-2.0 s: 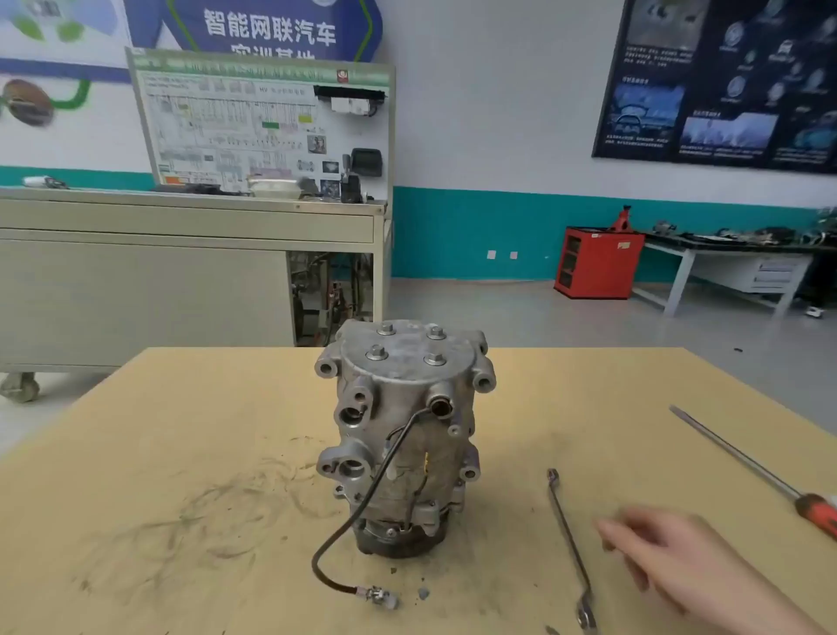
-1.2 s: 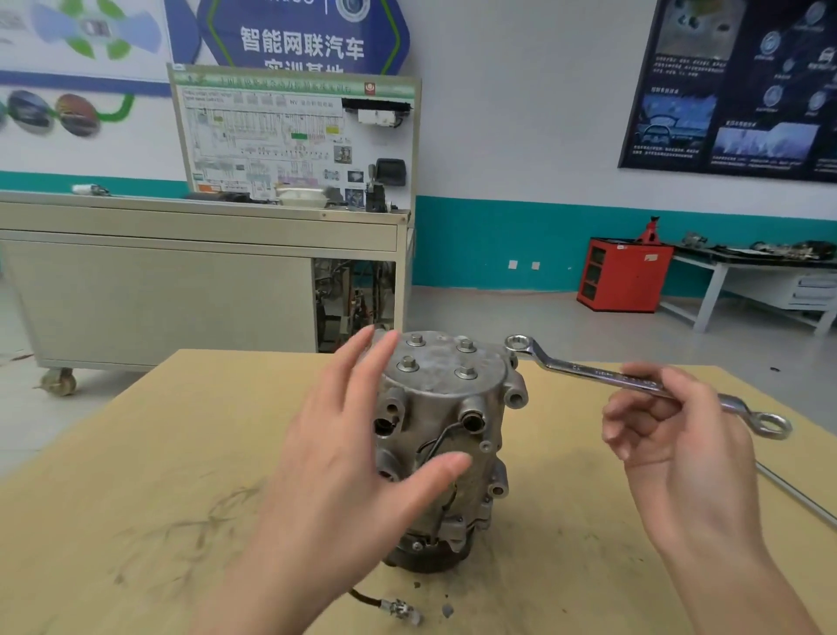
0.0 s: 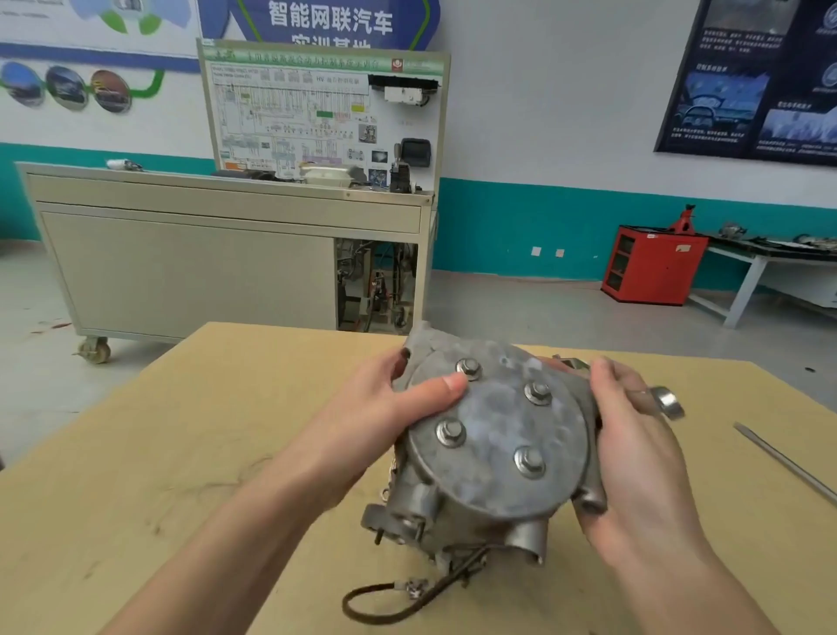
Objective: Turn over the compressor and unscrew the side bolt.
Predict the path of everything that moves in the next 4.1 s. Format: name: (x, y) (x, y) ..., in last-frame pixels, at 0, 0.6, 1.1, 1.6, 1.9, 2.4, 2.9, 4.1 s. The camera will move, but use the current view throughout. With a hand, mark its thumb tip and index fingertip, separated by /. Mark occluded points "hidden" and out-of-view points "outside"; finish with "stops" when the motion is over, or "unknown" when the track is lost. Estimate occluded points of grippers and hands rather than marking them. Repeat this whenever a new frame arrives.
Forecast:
gray metal compressor: (481, 452) (531, 567) (483, 550) (483, 564) (483, 555) (477, 506) (481, 462) (490, 560)
silver double-ended ring wrench: (621, 385) (692, 579) (642, 569) (699, 544) (552, 458) (541, 426) (576, 397) (756, 533)
left hand: (478, 391)/(464, 370) outside/(526, 470) outside/(449, 518) (385, 514)/(377, 482) (396, 444)/(432, 523) (426, 440)/(422, 468) (428, 420)/(438, 400) (434, 584)/(365, 423)
right hand: (592, 356)/(572, 366) (698, 552)/(653, 553) (626, 540)/(590, 551) (672, 498)/(651, 530) (516, 424)/(522, 453) (515, 452)/(506, 426) (546, 427)/(552, 395) (737, 482)/(654, 495)

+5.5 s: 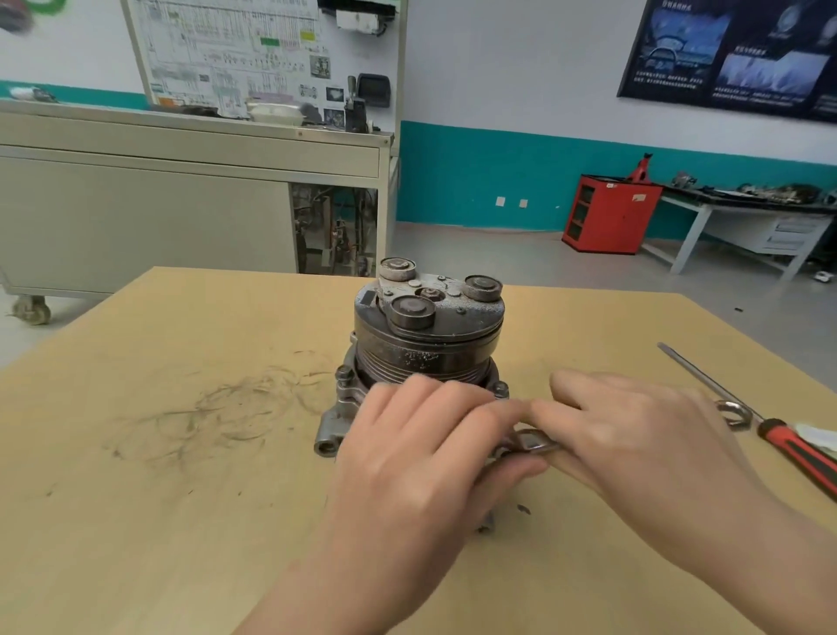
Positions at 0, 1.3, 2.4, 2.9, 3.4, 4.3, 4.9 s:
gray metal compressor: (425, 373) (430, 381) (429, 358) stops
silver double-ended ring wrench: (628, 429) (622, 405) (594, 361) (597, 330) (581, 410) (539, 311) (566, 330)
left hand: (539, 432)/(513, 402) (445, 436)/(368, 324) (442, 413)/(380, 307) stops
right hand: (538, 434)/(564, 442) (624, 384)/(564, 383) (577, 354)/(561, 343) (625, 259)/(519, 335) (566, 380)/(518, 388) (556, 289)/(542, 302) unknown

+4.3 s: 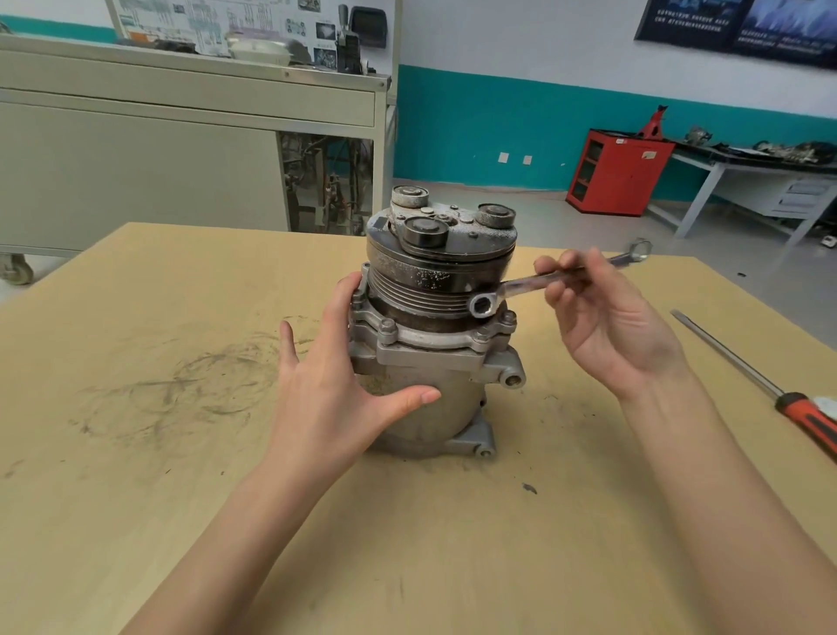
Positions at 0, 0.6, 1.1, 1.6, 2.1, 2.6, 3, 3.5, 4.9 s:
silver double-ended ring wrench: (562, 276) (595, 300) (626, 322) (622, 266) (591, 430) (626, 371) (578, 262) (590, 421) (610, 405)

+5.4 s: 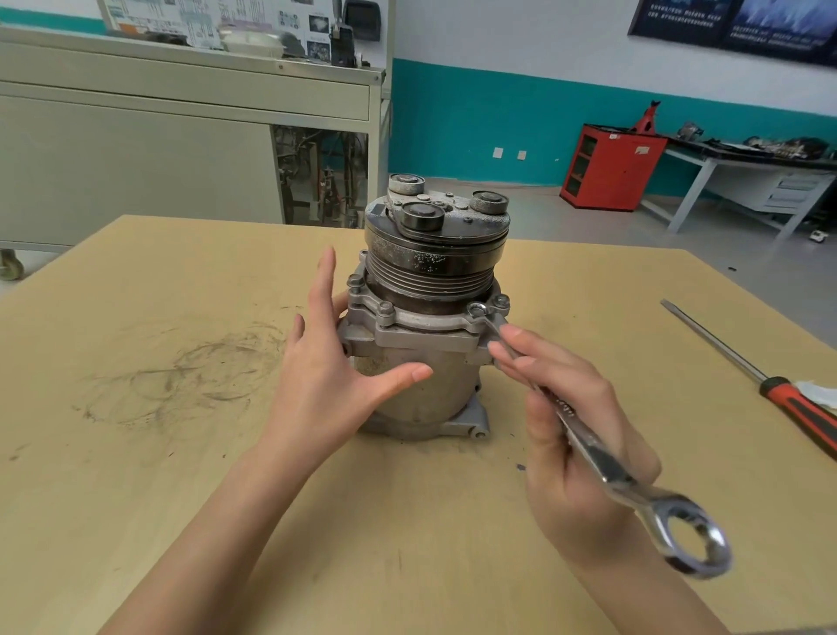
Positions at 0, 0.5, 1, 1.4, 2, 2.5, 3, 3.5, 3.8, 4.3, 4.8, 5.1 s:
silver double-ended ring wrench: (564, 408) (534, 258) (623, 350) (606, 392) (585, 259) (547, 385) (535, 257) (591, 364) (557, 368) (573, 385) (645, 360) (553, 255)
left hand: (438, 366)/(336, 240) (423, 369)/(350, 258) (426, 366)/(348, 260) (426, 367)/(348, 261) (424, 366)/(348, 259) (426, 363)/(347, 259) (435, 365)/(340, 267) (445, 387)/(355, 295) (434, 376)/(363, 290) (429, 367)/(363, 294) (441, 374)/(365, 290) (433, 373)/(368, 290)
right hand: (539, 376)/(511, 350) (537, 235)/(530, 249) (600, 316)/(555, 315) (588, 350)/(553, 346) (595, 240)/(573, 250) (501, 347)/(484, 317) (544, 225)/(528, 247) (567, 335)/(533, 313) (529, 331)/(532, 323) (556, 343)/(542, 334) (626, 320)/(587, 329) (555, 234)/(548, 245)

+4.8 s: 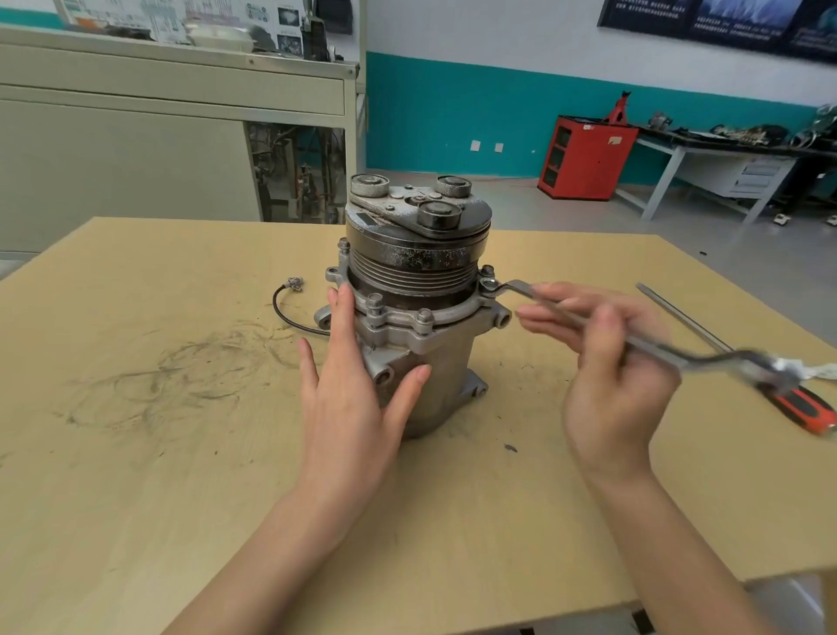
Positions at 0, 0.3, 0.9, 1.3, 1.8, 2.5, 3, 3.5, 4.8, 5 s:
silver double-ended ring wrench: (619, 334) (531, 241) (640, 271) (542, 339) (613, 281) (634, 217) (558, 352) (541, 235) (585, 348) (624, 316)
right hand: (600, 298)/(564, 308) (532, 220)/(526, 231) (632, 240)/(573, 257) (520, 319)/(509, 294) (612, 262)/(579, 273) (660, 176)/(619, 206) (528, 328)/(521, 310) (542, 215)/(536, 221) (555, 310)/(528, 296) (614, 286)/(582, 297)

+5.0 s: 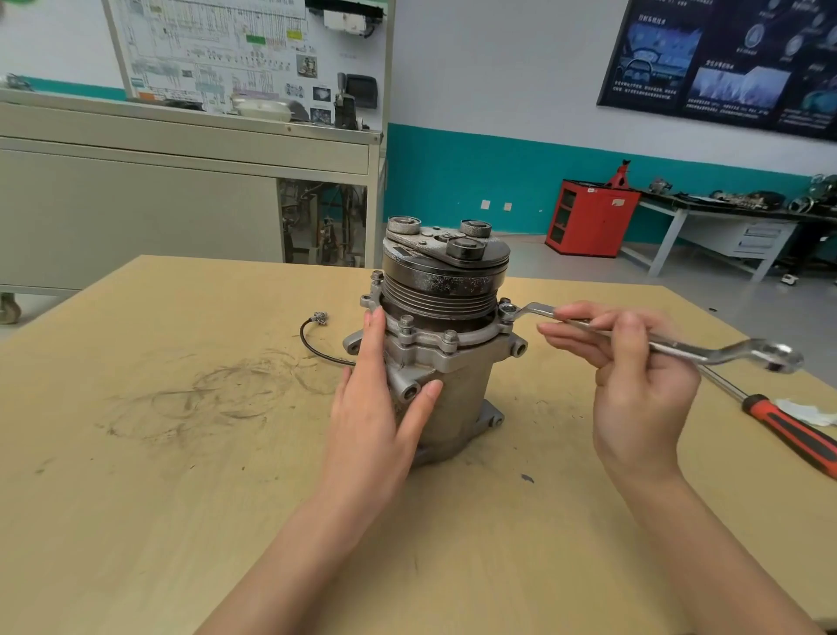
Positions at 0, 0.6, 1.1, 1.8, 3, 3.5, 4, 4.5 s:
silver double-ended ring wrench: (630, 338) (530, 257) (599, 325) (528, 275) (620, 348) (622, 352) (543, 286) (627, 293)
right hand: (620, 312)/(592, 321) (537, 226)/(525, 246) (569, 300)/(547, 297) (527, 252)/(520, 259) (599, 312)/(568, 309) (604, 317)/(582, 320) (547, 267)/(529, 283) (618, 263)/(573, 274)

